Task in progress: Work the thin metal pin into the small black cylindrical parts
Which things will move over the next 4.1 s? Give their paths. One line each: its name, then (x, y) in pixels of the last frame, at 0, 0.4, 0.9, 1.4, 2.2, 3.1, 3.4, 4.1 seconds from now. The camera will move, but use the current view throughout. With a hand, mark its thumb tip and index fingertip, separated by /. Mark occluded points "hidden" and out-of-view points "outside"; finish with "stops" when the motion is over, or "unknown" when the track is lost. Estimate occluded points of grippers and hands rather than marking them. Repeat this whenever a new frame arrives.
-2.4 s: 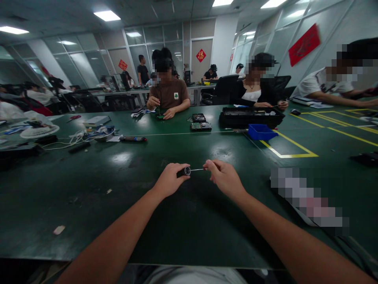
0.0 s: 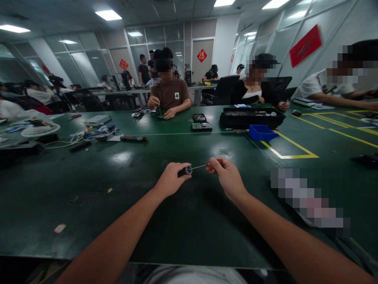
right hand: (210, 158)/(208, 163) (211, 158)/(209, 164) (209, 158)/(209, 169) (207, 164)/(206, 167) (207, 162)/(202, 171) (212, 157)/(210, 160) (215, 156)/(213, 161) (208, 161)/(206, 164)

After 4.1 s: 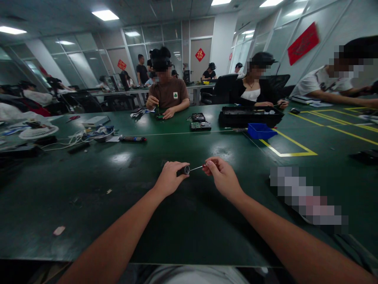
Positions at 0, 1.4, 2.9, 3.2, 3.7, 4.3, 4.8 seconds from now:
thin metal pin with red handle: (199, 167) (203, 168) (206, 160) (205, 162) (202, 164) stops
small black cylindrical part: (184, 170) (184, 170) (183, 167) (150, 163) (83, 174) (47, 190) (49, 191)
left hand: (187, 175)/(190, 165) (188, 175)/(189, 166) (189, 170)/(189, 167) (158, 157)/(157, 158) (87, 167)/(87, 166) (52, 187)/(50, 182) (53, 187)/(49, 181)
right hand: (207, 160)/(205, 163) (212, 160)/(210, 163) (219, 157)/(215, 156) (216, 157)/(213, 158) (213, 159)/(209, 160) stops

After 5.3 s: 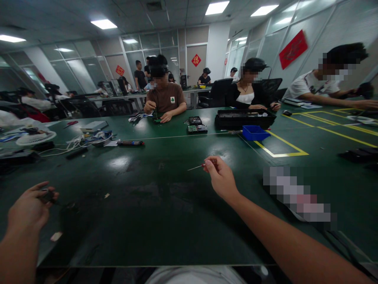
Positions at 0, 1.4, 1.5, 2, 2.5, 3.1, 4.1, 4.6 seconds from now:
thin metal pin with red handle: (197, 166) (198, 181) (199, 181) (195, 168) (196, 168) (195, 172) stops
small black cylindrical part: (46, 196) (185, 175) (183, 174) (181, 173) stops
left hand: (53, 193)/(48, 187) (185, 180)/(190, 168) (184, 179)/(189, 171) (185, 178)/(187, 168) stops
right hand: (206, 161)/(204, 162) (198, 168)/(199, 174) (201, 166)/(201, 172) (205, 162)/(202, 163) (207, 161)/(204, 162) (200, 164)/(211, 177) (201, 167)/(198, 164) (200, 168)/(197, 166)

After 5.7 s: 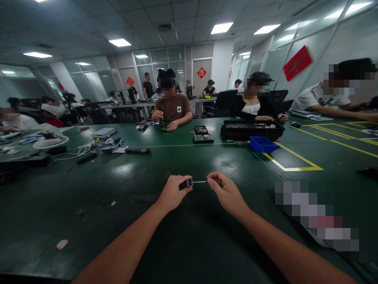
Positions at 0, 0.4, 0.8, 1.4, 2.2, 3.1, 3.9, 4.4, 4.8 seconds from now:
right hand: (208, 178)/(206, 180) (211, 177)/(207, 175) (211, 175)/(210, 175) (214, 171)/(212, 175) (212, 173)/(209, 176) (211, 174)/(208, 176) (210, 174)/(208, 176) (211, 174)/(208, 176) (214, 174)/(211, 177)

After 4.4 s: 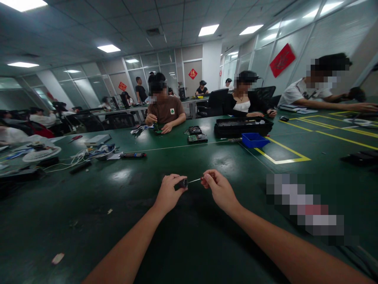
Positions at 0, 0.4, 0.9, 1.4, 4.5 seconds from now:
small black cylindrical part: (181, 184) (183, 186) (183, 185) (174, 174) hidden
left hand: (185, 188)/(187, 178) (186, 190)/(188, 179) (187, 189)/(188, 179) (180, 175)/(181, 173) unknown

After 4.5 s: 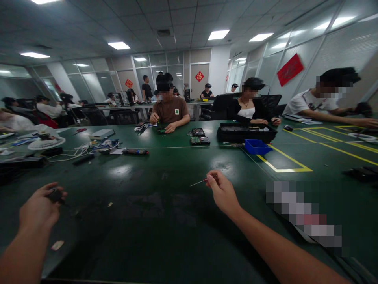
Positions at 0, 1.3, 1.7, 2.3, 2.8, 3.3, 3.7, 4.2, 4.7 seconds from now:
thin metal pin with red handle: (200, 182) (201, 179) (201, 180) (200, 183) (200, 180) (201, 179) (200, 180) (202, 180) (207, 171)
right hand: (208, 175)/(206, 178) (212, 173)/(210, 173) (207, 175)/(208, 180) (208, 175)/(204, 179) (208, 174)/(207, 174) (213, 171)/(210, 174) (209, 175)/(207, 176) (211, 175)/(209, 176) (219, 172)/(216, 170)

